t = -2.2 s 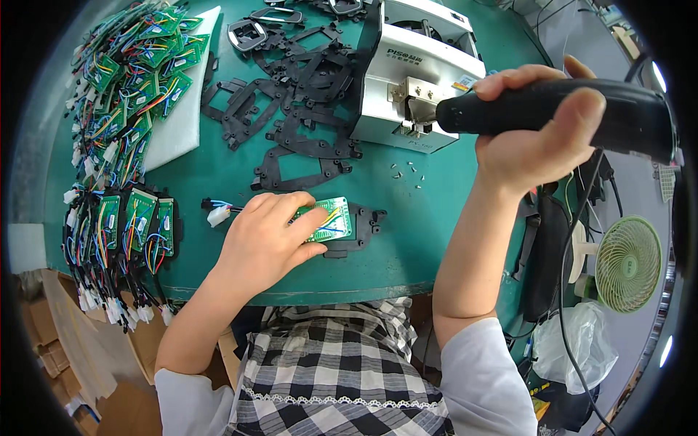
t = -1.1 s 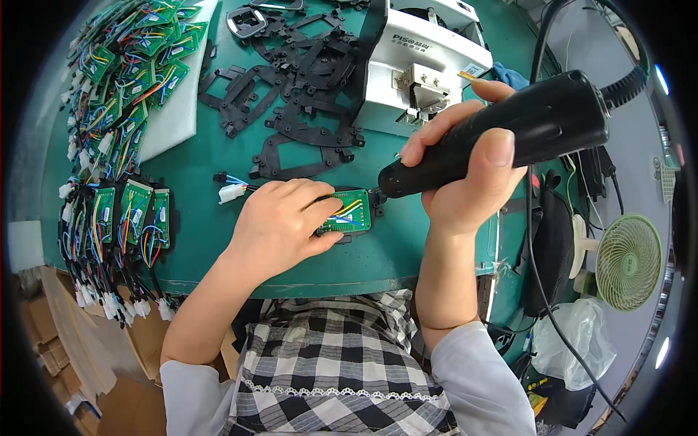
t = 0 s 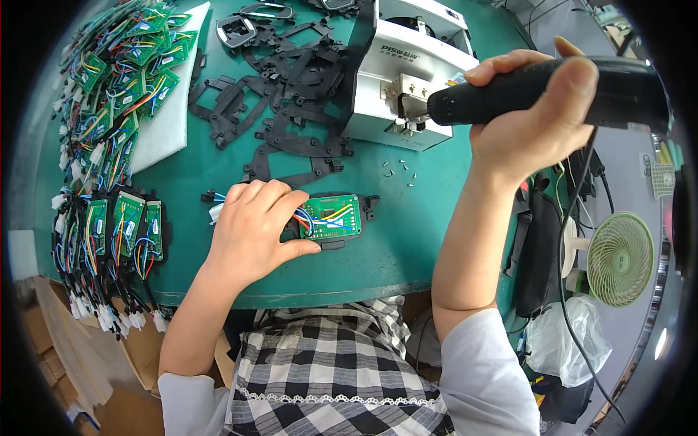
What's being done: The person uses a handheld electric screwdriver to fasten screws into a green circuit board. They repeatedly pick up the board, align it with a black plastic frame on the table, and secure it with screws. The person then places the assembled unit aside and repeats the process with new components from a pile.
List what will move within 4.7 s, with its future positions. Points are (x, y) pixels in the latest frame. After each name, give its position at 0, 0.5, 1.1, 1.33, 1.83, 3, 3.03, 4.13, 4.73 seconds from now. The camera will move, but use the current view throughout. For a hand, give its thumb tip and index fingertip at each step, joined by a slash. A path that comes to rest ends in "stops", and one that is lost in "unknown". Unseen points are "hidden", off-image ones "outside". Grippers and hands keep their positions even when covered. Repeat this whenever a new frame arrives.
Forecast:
black electric screwdriver: (540, 96) (481, 175) (468, 207) (510, 164) (522, 91) (410, 113) (438, 113) (528, 78) (553, 97)
green circuit board with wires: (333, 216) (334, 211) (336, 212) (337, 215) (347, 219) stops
black plastic frame: (335, 220) (336, 216) (337, 217) (339, 219) (349, 223) stops
left hand: (310, 250)/(301, 199) (312, 243)/(302, 196) (310, 244)/(304, 195) (312, 242)/(306, 198) (316, 241)/(318, 213) (320, 240)/(319, 214) (321, 241)/(320, 214) (320, 221)/(312, 207) (400, 160)/(390, 141)
right hand: (587, 65)/(549, 38) (517, 180)/(471, 110) (465, 246)/(435, 143) (570, 164)/(514, 103) (562, 61)/(511, 32) (400, 104)/(385, 66) (455, 93)/(423, 53) (545, 42)/(517, 24) (617, 105)/(562, 50)

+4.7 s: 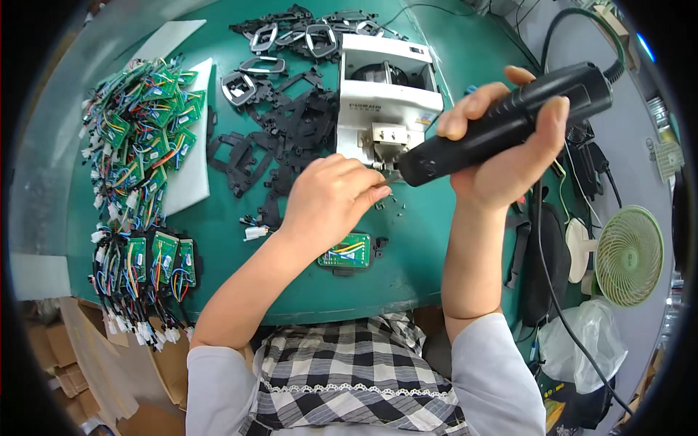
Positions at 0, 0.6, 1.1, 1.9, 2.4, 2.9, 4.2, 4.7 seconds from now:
black electric screwdriver: (504, 123) (465, 135) (458, 145) (427, 129) (494, 115) (448, 137) (504, 174) (520, 183)
bunch of silver-rimmed black frames: (305, 38) (333, 29) (334, 33) (256, 59) stops
left hand: (382, 198)/(373, 182) (318, 38)/(312, 29) (370, 51)/(364, 32) (320, 256)/(307, 215) (321, 269)/(308, 238) (339, 213)/(330, 185) (338, 60)/(328, 58) (377, 195)/(373, 175)
right hand: (572, 113)/(512, 70) (477, 105)/(456, 98) (453, 131)/(437, 128) (422, 109)/(414, 105) (540, 83)/(508, 48) (534, 106)/(478, 59) (556, 160)/(532, 138) (571, 175)/(548, 156)

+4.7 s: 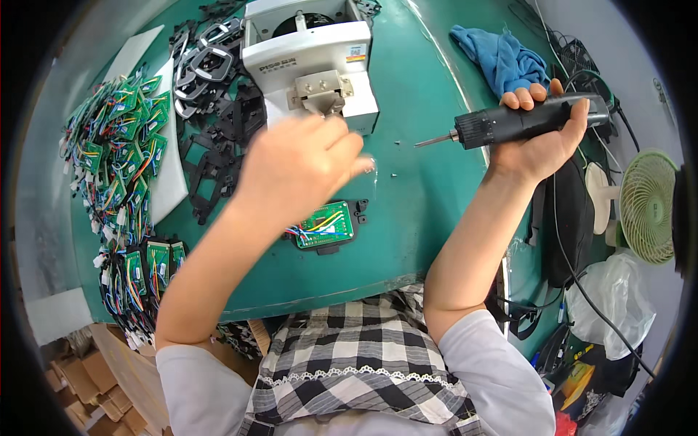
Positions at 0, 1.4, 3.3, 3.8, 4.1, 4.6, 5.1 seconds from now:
black electric screwdriver: (527, 120) (451, 35) (262, 230) (421, 139) (419, 122) (429, 137) (414, 140)
green circuit board with wires: (324, 225) (323, 225) (310, 221) (198, 240) (116, 286) stops
black plastic frame: (327, 229) (327, 229) (323, 224) (212, 232) hidden hidden hidden
left hand: (356, 156)/(346, 134) (318, 254)/(291, 219) (298, 229)/(291, 217) (219, 262)/(179, 246) (135, 263)/(110, 261) (265, 189)/(255, 174) (242, 99)/(225, 100)
right hand: (585, 106)/(554, 85) outside (239, 282)/(248, 171) (502, 83)/(406, 51) (485, 75)/(414, 51) (490, 96)/(427, 67) (475, 97)/(409, 71)

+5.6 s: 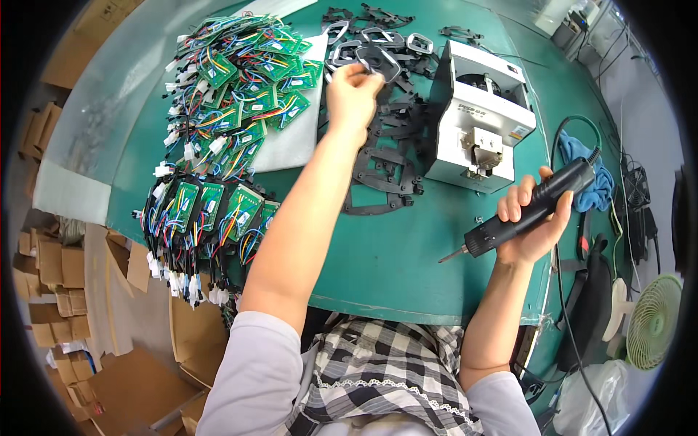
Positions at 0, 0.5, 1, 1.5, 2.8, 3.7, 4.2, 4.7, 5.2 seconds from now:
black electric screwdriver: (529, 209) (537, 212) (538, 213) (536, 212) (562, 170) (527, 180) (507, 177) (591, 157) (574, 170)
green circuit board with wires: (225, 116) (225, 116) (228, 112) (318, 100) (379, 202) (412, 238) (412, 238) (423, 235) (423, 233)
black plastic frame: (376, 62) (409, 233) (412, 237) (412, 237) (412, 237) (412, 237) (415, 242) (432, 238) (431, 235)
left hand: (383, 78)/(368, 70) (403, 224)/(414, 204) (238, 131)/(235, 101) (323, 114)/(324, 55) (371, 230)/(356, 196) (399, 263)/(402, 228) (399, 263)/(402, 227) (403, 258)/(403, 216) (403, 254)/(396, 219)
right hand: (572, 194)/(544, 166) (580, 203)/(555, 169) (579, 201)/(554, 170) (579, 201)/(553, 171) (587, 152)/(557, 121) (516, 177)/(513, 140) (476, 190)/(479, 137) (617, 129)/(595, 102) (584, 141)/(571, 111)

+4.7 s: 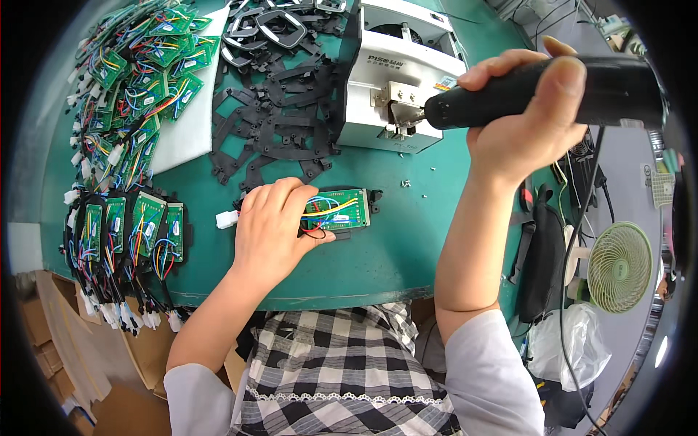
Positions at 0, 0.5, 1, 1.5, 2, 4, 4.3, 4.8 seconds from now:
black electric screwdriver: (537, 98) (517, 113) (461, 164) (474, 155) (514, 77) (511, 85) (510, 96) (396, 164)
green circuit board with wires: (337, 209) (337, 206) (335, 205) (334, 208) (348, 222) (350, 218) (350, 218) (344, 216)
black plastic frame: (340, 215) (340, 212) (334, 212) (334, 214) (347, 224) (347, 222) (346, 223) (331, 230)
left hand: (321, 237)/(311, 191) (321, 233)/(304, 196) (318, 233)/(301, 197) (317, 234)/(302, 203) (330, 245)/(321, 216) (329, 218)/(317, 211) (327, 217)/(318, 211) (325, 210)/(318, 206)
right hand: (576, 62)/(538, 38) (532, 72)/(506, 45) (434, 175)/(439, 116) (488, 157)/(463, 98) (517, 38)/(496, 28) (525, 38)/(515, 26) (530, 61)/(509, 34) (364, 194)/(371, 112)

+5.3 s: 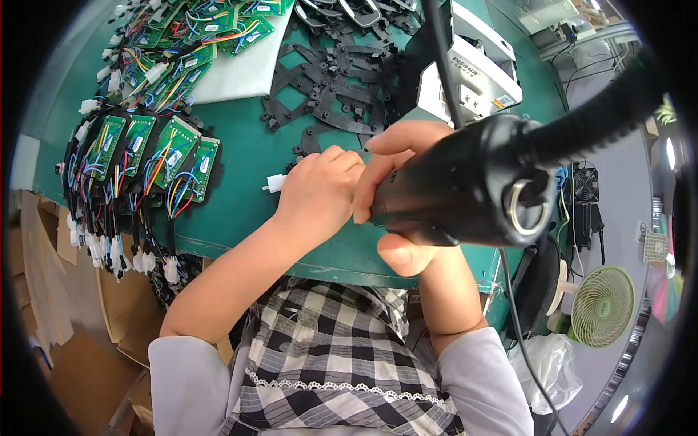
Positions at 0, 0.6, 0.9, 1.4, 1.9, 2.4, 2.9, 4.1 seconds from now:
black electric screwdriver: (453, 191) (517, 159) (529, 164) (517, 176) (526, 189) (544, 204) (535, 196) (530, 186)
green circuit board with wires: (388, 199) (393, 198) (92, 133) (84, 131) (84, 131) (84, 131) (84, 131) hidden
black plastic frame: (390, 204) (396, 202) (94, 137) hidden hidden hidden hidden hidden
black plastic frame: (360, 9) (360, 9) (360, 9) (360, 9) (353, 12) (389, 164) (375, 216) (375, 216)
green circuit board with wires: hidden hidden hidden (204, 35) (204, 35) (204, 35) (216, 20) outside
left hand: (355, 190)/(354, 185) (377, 220)/(384, 176) (89, 153)/(73, 139) (341, 164)/(353, 120) (341, 21)/(356, 12) (396, 158)/(390, 152) (209, 40)/(212, 21) (220, 14)/outside
right hand: (378, 276)/(377, 134) (589, 161)/(546, 103) (584, 163)/(550, 116) (570, 178)/(542, 134) (578, 198)/(557, 143) (592, 219)/(582, 158) (583, 209)/(570, 155) (578, 196)/(559, 150)

